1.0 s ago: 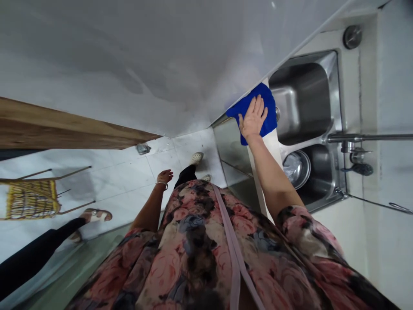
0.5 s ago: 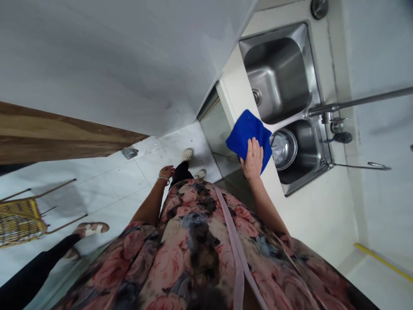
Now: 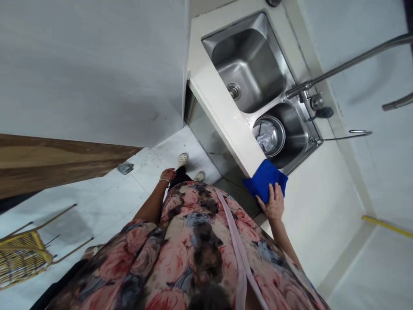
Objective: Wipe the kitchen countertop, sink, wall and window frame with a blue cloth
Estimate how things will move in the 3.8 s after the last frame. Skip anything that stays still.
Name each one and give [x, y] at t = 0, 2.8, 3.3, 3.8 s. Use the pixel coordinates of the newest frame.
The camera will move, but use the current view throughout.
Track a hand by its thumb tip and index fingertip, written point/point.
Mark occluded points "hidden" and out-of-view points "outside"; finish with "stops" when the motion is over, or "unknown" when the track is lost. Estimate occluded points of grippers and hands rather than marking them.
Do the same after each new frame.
blue cloth: [266, 181] [265, 185] [260, 181] [231, 131]
left hand: [176, 167]/[175, 169] [151, 191]/[150, 192] [148, 173]/[150, 175] [133, 188]/[136, 188]
right hand: [260, 195]/[270, 183] [258, 200]/[263, 186] [251, 188]/[263, 177] [220, 139]/[236, 124]

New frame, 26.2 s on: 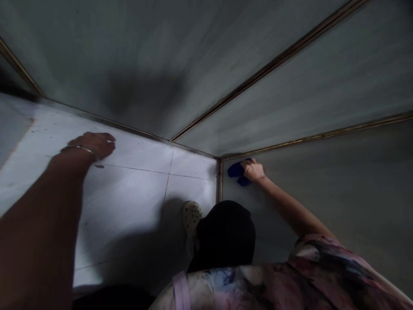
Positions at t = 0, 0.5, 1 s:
blue cloth: [241, 171] [225, 159] [205, 142]

